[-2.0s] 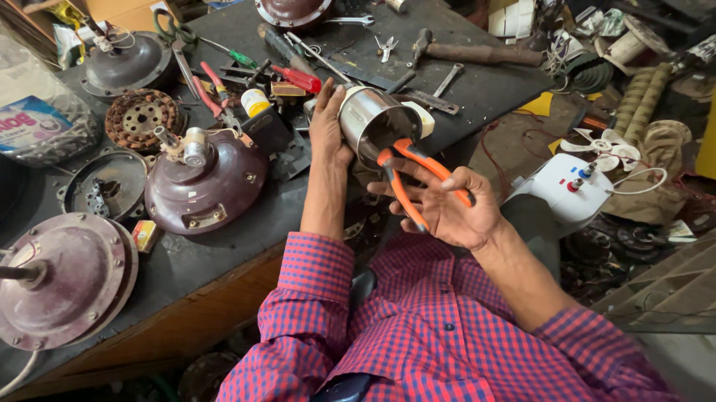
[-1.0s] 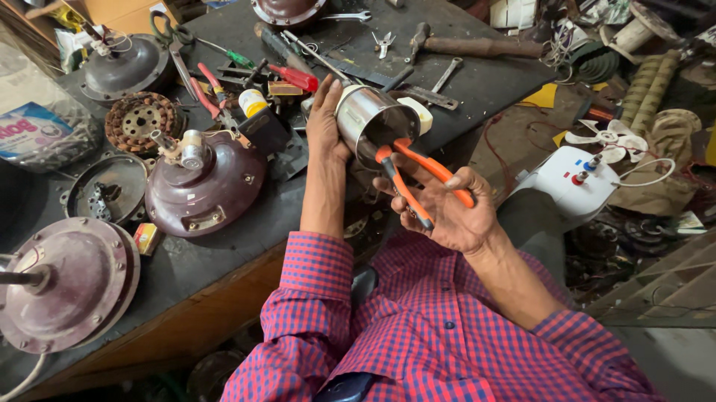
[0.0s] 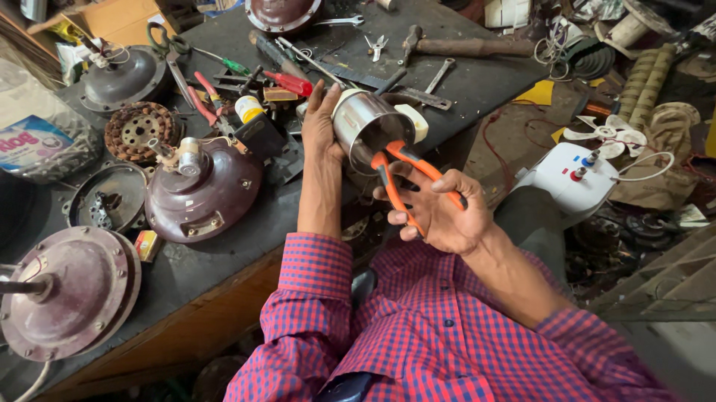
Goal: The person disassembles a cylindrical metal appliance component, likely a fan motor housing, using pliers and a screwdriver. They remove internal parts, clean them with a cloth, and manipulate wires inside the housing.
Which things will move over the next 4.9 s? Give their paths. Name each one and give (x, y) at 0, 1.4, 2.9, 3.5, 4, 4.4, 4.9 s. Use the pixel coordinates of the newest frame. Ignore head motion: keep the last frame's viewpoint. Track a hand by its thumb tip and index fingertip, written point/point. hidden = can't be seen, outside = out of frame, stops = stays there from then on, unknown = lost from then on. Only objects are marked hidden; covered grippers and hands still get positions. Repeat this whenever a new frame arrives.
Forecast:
steel mixer jar with cream handle: (370, 130) (373, 116) (383, 116) (381, 109) (383, 111) (388, 87) (384, 90)
orange-handled pliers: (403, 169) (417, 135) (414, 128) (413, 109) (413, 113) (487, 119) (430, 66)
left hand: (334, 88)/(325, 78) (340, 83)/(339, 73) (346, 82)/(339, 73) (343, 79)/(335, 69) (345, 80)/(335, 69) (343, 61)/(351, 51) (344, 63)/(358, 54)
right hand: (441, 185)/(389, 169) (449, 139)/(399, 142) (454, 139)/(407, 131) (461, 112)/(401, 114) (459, 126)/(411, 126) (524, 154)/(483, 148) (439, 101)/(442, 75)

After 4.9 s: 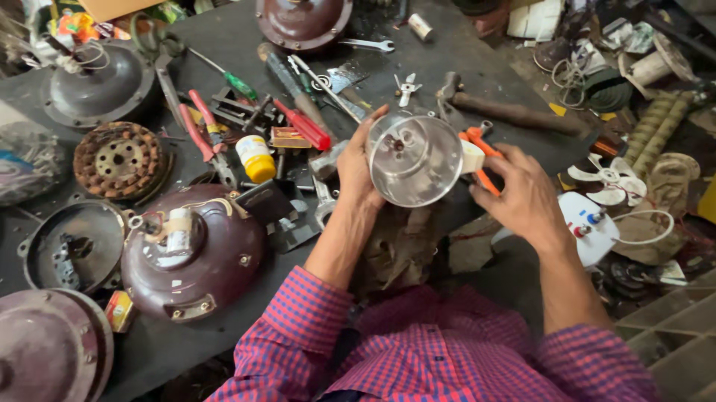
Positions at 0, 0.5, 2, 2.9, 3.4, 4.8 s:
steel mixer jar with cream handle: (412, 157) (416, 169) (495, 127) (379, 99) (332, 95) (328, 88)
left hand: (369, 119)/(386, 107) (381, 120)/(391, 102) (432, 155)/(399, 80) (406, 149)/(309, 69) (369, 150)/(256, 80) (363, 134)/(246, 86)
right hand: (477, 191)/(486, 159) (393, 225)/(454, 134) (541, 133)/(523, 70) (437, 82)/(416, 36) (301, 86)/(297, 70) (233, 89)/(222, 73)

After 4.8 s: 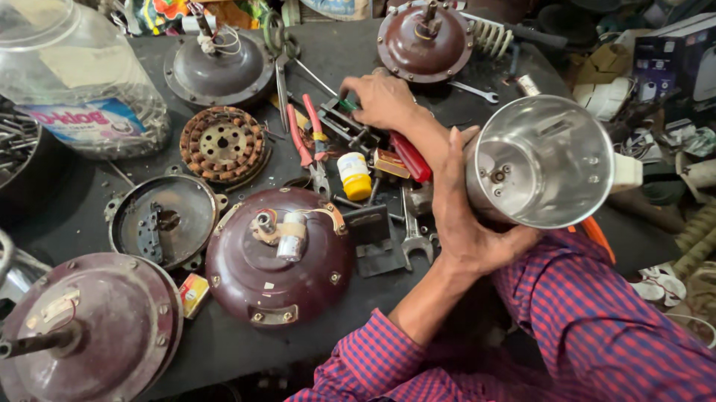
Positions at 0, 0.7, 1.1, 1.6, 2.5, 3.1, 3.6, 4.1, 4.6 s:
steel mixer jar with cream handle: (537, 163) (553, 170) (594, 221) (591, 276) (592, 266) (585, 271) (590, 276) stops
orange-handled pliers: (593, 232) (593, 232) (593, 232) (593, 232) (593, 232) (594, 218) outside outside outside
green-handled screwdriver: (345, 102) (622, 108) outside (677, 299) (590, 320) (569, 311) stops
left hand: (546, 213)/(449, 138) (549, 216)/(481, 131) (562, 263)/(570, 154) (563, 292)/(598, 228) (586, 303)/(616, 280) (585, 302)/(609, 285) (595, 301)/(614, 287) stops
right hand: (353, 111)/(347, 93) (656, 113)/(694, 93) outside outside (624, 358)/(649, 366) (586, 253)/(615, 209) outside outside outside

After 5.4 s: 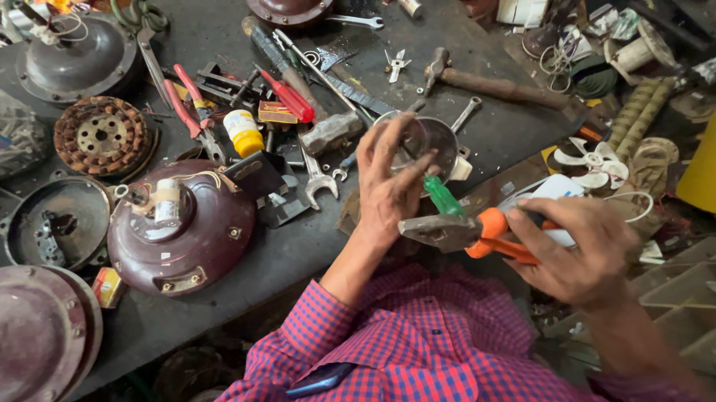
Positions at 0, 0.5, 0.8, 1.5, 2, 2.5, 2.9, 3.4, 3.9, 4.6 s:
steel mixer jar with cream handle: (421, 146) (417, 144) (415, 142) (392, 156) (434, 100) (488, 58) (515, 57) (440, 29) (374, 40) (374, 40)
orange-handled pliers: (493, 234) (492, 223) (534, 226) (471, 124) (476, 127) stops
green-handled screwdriver: (435, 188) (437, 182) (436, 182) (349, 150) (355, 45) (328, 14) (352, 66) (345, 76) stops
left hand: (434, 171)/(435, 152) (431, 166)/(429, 149) (428, 163)/(427, 146) (377, 140)/(374, 126) (395, 56)/(400, 43) (334, 32)/(324, 28) (353, 81)/(344, 60) (392, 135)/(412, 80) (396, 140)/(420, 92) (450, 143)/(459, 101)
right hand: (488, 246)/(510, 211) (492, 241)/(514, 202) (516, 236)/(564, 190) (470, 150)/(475, 108) (446, 150)/(486, 87) (520, 97)/(545, 56) (554, 85)/(581, 55) (479, 44)/(492, 15) (432, 57)/(440, 27) (440, 159)/(446, 148)

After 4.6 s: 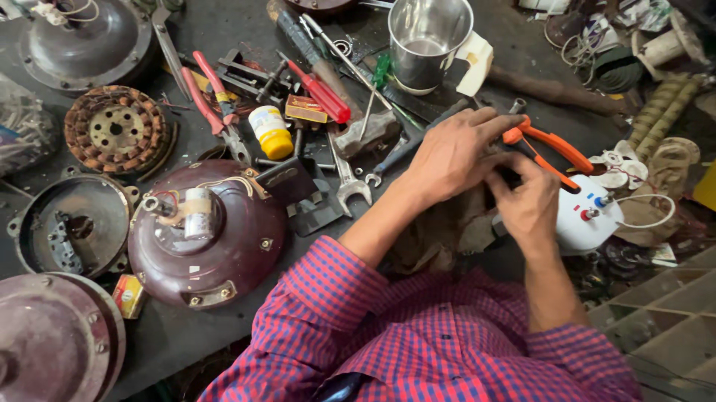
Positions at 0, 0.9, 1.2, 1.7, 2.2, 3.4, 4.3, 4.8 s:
cream coupler with metal shaft: hidden (341, 60) (345, 64) (347, 66) (344, 65) (358, 66) hidden hidden
left hand: (504, 159)/(519, 114) (313, 25)/(333, 6) (322, 27)/(341, 11) (326, 27)/(345, 14) (321, 27)/(339, 16) (320, 34)/(350, 20) (334, 42)/(321, 34) (346, 25)/(346, 12)
right hand: (486, 172)/(493, 161) (361, 173)/(362, 171) (417, 136)/(420, 124) (480, 79)/(481, 66) (462, 76)/(475, 58) (505, 28)/(501, 17) (250, 87)/(227, 81) (27, 175)/(10, 174)

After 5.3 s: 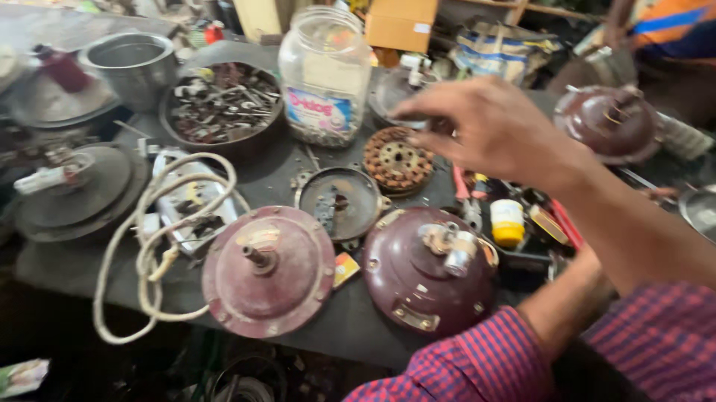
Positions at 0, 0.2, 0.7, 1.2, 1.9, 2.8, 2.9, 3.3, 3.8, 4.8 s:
cream coupler with metal shaft: hidden hidden (594, 228) (608, 236) (646, 248) (713, 301) outside outside outside outside
brown cleaning rag: (614, 381) (614, 381) (614, 381) (614, 381) (638, 344) (640, 353) (640, 353) (651, 366) (665, 375) outside
left hand: (598, 180)/(610, 171) (597, 186)/(614, 179) (595, 209)/(630, 202) (603, 217)/(644, 208) (647, 231)/(678, 213) outside/(691, 270) (702, 328)/(654, 292) (668, 335)/(676, 318) (656, 374)/outside outside
right hand: (411, 145)/(399, 112) (572, 187)/(567, 153) outside outside (670, 366)/(685, 348) outside outside outside outside outside

